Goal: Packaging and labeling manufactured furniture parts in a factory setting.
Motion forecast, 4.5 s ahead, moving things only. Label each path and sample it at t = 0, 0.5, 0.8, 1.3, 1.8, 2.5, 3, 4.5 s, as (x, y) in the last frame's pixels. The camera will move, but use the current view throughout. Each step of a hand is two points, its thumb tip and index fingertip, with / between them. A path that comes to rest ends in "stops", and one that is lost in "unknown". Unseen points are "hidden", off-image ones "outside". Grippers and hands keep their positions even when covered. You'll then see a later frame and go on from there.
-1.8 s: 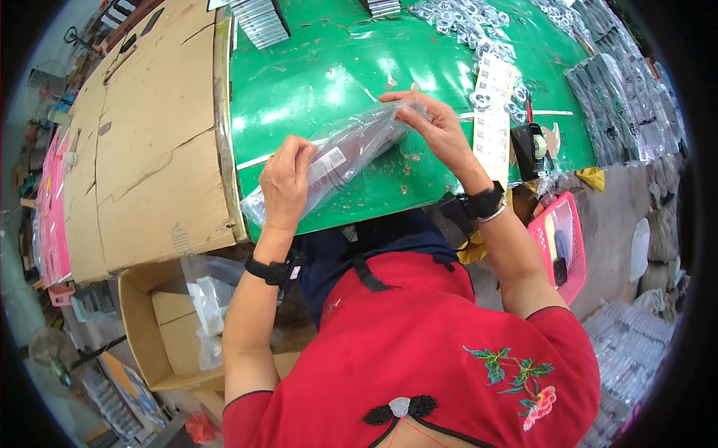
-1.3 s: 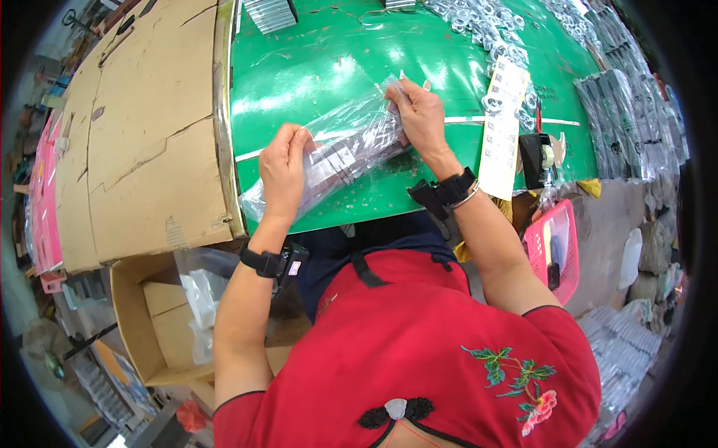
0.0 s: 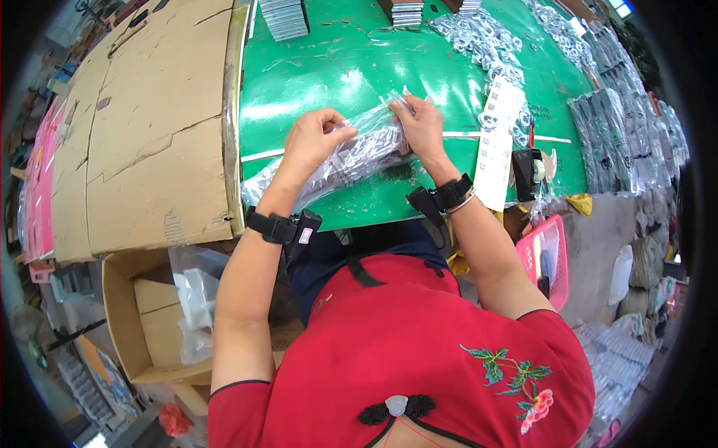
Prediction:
brown furniture parts in clear plastic bag: (339, 162) (343, 158) (346, 156) (349, 160) (354, 158) (349, 162) (349, 157) (340, 152)
left hand: (354, 132)/(339, 128) (339, 116)/(340, 128) (351, 131)/(348, 110) (346, 158)/(365, 133) (349, 170)/(364, 142) (352, 145)/(345, 144) (351, 135)/(340, 140) (297, 192)/(268, 127)
right hand: (393, 103)/(400, 112) (419, 106)/(415, 122) (423, 106)/(422, 104) (430, 116)/(434, 111) (434, 148)/(426, 135) (423, 139)/(420, 147) (401, 135)/(404, 127) (392, 110)/(397, 110)

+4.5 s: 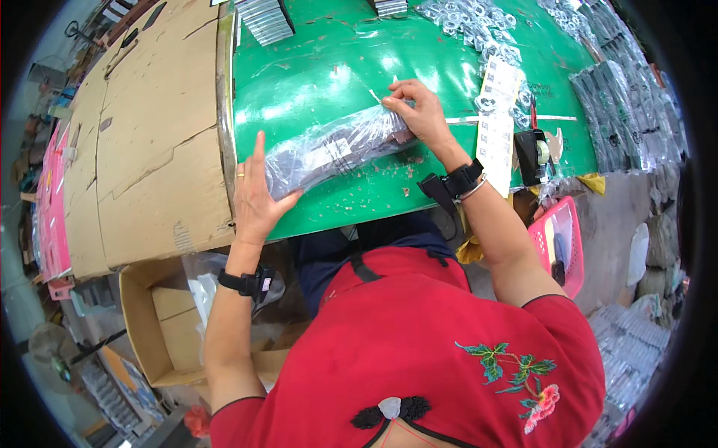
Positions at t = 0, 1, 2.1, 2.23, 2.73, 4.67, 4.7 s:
brown furniture parts in clear plastic bag: (335, 150) (331, 179) (330, 187) (331, 185) (345, 171) (339, 185) (339, 187)
left hand: (297, 194)/(260, 134) (407, 168)/(391, 110) (399, 155)/(400, 146) (400, 152)/(403, 139) (397, 167)/(411, 147) (407, 165)/(421, 145) (407, 167)/(422, 146)
right hand: (385, 102)/(390, 102) (413, 141)/(417, 138) (417, 144)/(421, 136) (415, 141)/(420, 132) (470, 132)/(473, 122) (431, 135)/(434, 136) (431, 135)/(434, 136)

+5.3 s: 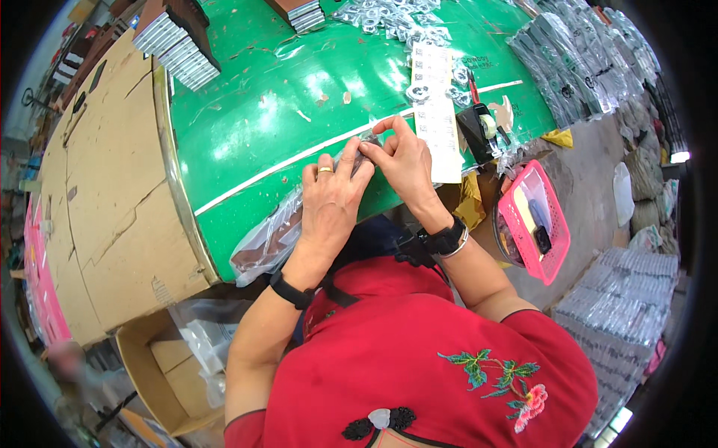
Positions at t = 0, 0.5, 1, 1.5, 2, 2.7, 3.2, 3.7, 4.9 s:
brown furniture parts in clear plastic bag: (294, 216) (291, 209) (306, 196) (295, 198) (298, 199) (294, 199) (291, 203) (287, 204) (299, 198)
left hand: (353, 179)/(362, 163) (351, 175)/(359, 155) (324, 228)/(302, 175) (289, 222)/(280, 222) (286, 213)/(280, 217) (296, 220)/(277, 208) (269, 242)/(255, 236) (280, 225)/(264, 222) (272, 216)/(294, 199)
right hand: (365, 147)/(379, 135) (383, 153)/(391, 129) (364, 169)/(339, 124) (366, 165)/(340, 132) (329, 207)/(321, 193) (311, 198)/(315, 190) (307, 192)/(312, 183) (305, 191)/(310, 182) (305, 187)/(293, 166)

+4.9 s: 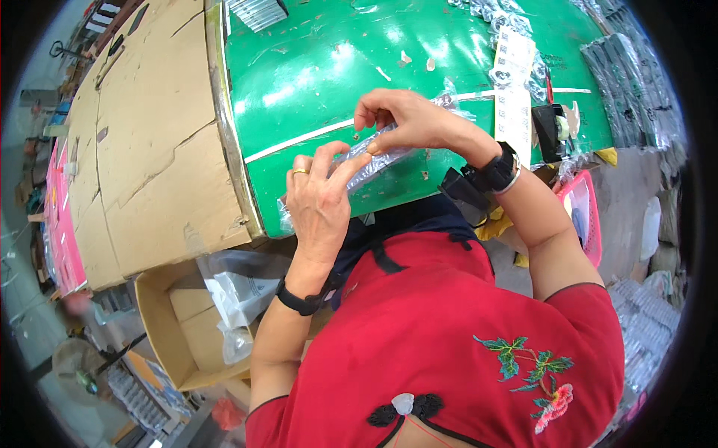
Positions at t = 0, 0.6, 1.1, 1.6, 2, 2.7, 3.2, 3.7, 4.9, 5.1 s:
brown furniture parts in clear plastic bag: (368, 159) (383, 141) (390, 137) (391, 137) (387, 140) (385, 154) (385, 155) (387, 157) stops
left hand: (337, 173)/(364, 159) (358, 183)/(356, 162) (363, 179)/(358, 158) (362, 176)/(358, 157) (365, 177)/(359, 158) (386, 186)/(387, 167) (387, 186)/(389, 164) (389, 186)/(388, 165) (387, 188)/(388, 168) (384, 187)/(384, 168)
right hand: (376, 148)/(365, 124) (556, 150)/(571, 135) (551, 139)/(561, 133) (564, 171)/(564, 166) (553, 159)/(554, 161) (400, 157)/(405, 154) (393, 153)/(410, 143) (413, 165)/(428, 152) (401, 170)/(387, 147) (398, 185)/(376, 137)

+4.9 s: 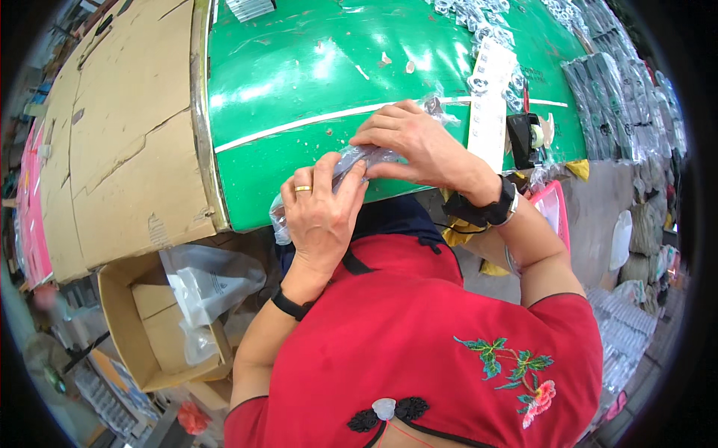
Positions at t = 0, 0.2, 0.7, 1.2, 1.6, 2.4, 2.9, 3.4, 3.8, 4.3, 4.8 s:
brown furniture parts in clear plastic bag: (355, 159) (357, 160) (341, 115) (325, 113) (324, 116) (335, 146) (340, 143) (353, 131) stops
left hand: (358, 185)/(360, 165) (355, 185)/(356, 164) (302, 126)/(287, 100) (296, 168)/(241, 114) (263, 160)/(215, 126) (304, 186)/(287, 174) (293, 173)/(283, 171) (285, 170)/(283, 147) (275, 170)/(278, 155) (292, 168)/(277, 158) (284, 164)/(277, 158)
right hand: (374, 168)/(361, 144) (369, 183)/(351, 133) (454, 120)/(454, 103) (427, 125)/(424, 110) (407, 135)/(405, 109) (319, 165)/(323, 151) (310, 157)/(318, 147) (509, 127)/(517, 118) (534, 158)/(541, 150) (533, 151)/(539, 145) (529, 172)/(529, 169)

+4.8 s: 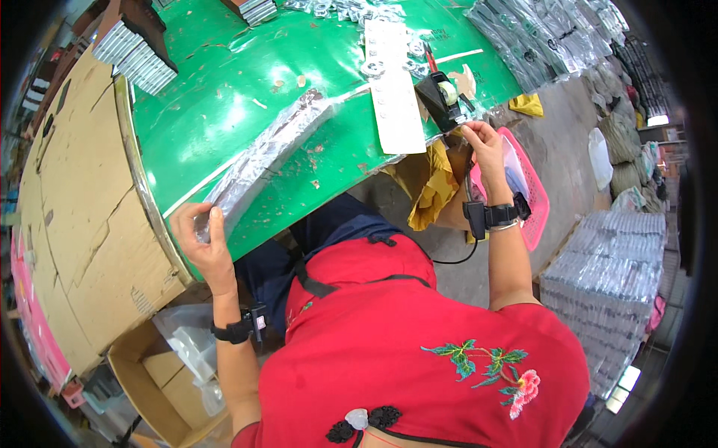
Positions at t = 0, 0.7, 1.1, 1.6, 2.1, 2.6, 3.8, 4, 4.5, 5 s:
brown furniture parts in clear plastic bag: (263, 157) (260, 169) (259, 170) (259, 174) (256, 175) (258, 165) (236, 144) (236, 142) (237, 150) (72, 263)
left hand: (216, 212)/(208, 209) (234, 210)/(219, 205) (245, 210)/(229, 205) (250, 210)/(232, 204) (243, 209)/(236, 196) (238, 206)/(231, 193) (215, 205)/(162, 175) (219, 210)/(172, 170) (240, 216)/(198, 172) (102, 298)/(76, 306)
right hand: (463, 130)/(462, 127) (276, 201)/(283, 199) (251, 200)/(258, 199) (248, 196)/(260, 191) (247, 196)/(264, 187) (249, 195)/(263, 187) (313, 170)/(316, 170) (309, 170)/(311, 169) (320, 165)/(321, 166) (327, 165)/(328, 166)

